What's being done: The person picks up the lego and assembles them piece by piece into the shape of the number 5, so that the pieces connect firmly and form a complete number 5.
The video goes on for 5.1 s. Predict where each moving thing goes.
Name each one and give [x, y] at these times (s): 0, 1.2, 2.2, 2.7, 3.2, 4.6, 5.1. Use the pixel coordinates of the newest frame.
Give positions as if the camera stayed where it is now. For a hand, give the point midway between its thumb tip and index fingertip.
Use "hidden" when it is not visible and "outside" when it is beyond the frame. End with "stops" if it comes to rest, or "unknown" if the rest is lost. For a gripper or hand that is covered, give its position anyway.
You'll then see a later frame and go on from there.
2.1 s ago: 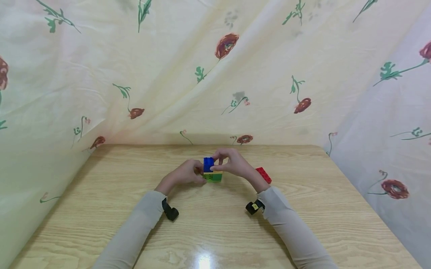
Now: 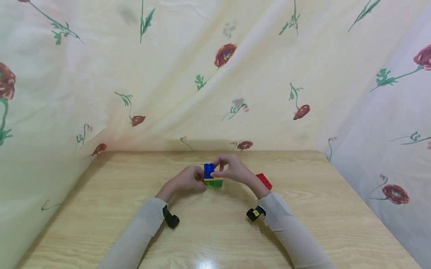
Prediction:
right hand: [218, 171] [219, 172] [218, 171] [222, 166] [243, 160] [268, 184] [264, 181]

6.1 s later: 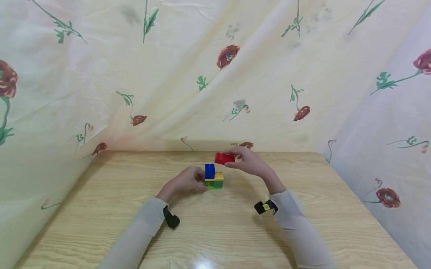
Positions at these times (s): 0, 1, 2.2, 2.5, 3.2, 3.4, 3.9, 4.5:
red lego brick: [225, 158] [218, 159] [215, 163] stops
right hand: [231, 159] [224, 159] [221, 163] stops

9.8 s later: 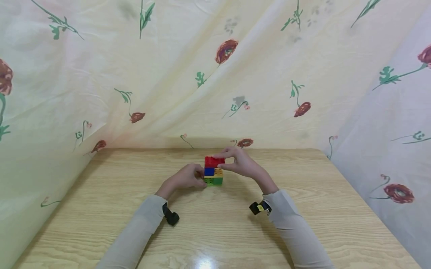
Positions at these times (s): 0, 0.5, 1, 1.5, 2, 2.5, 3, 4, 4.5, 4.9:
right hand: [222, 163] [222, 162] [223, 162] [222, 163] [222, 162] [225, 163] [227, 160] stops

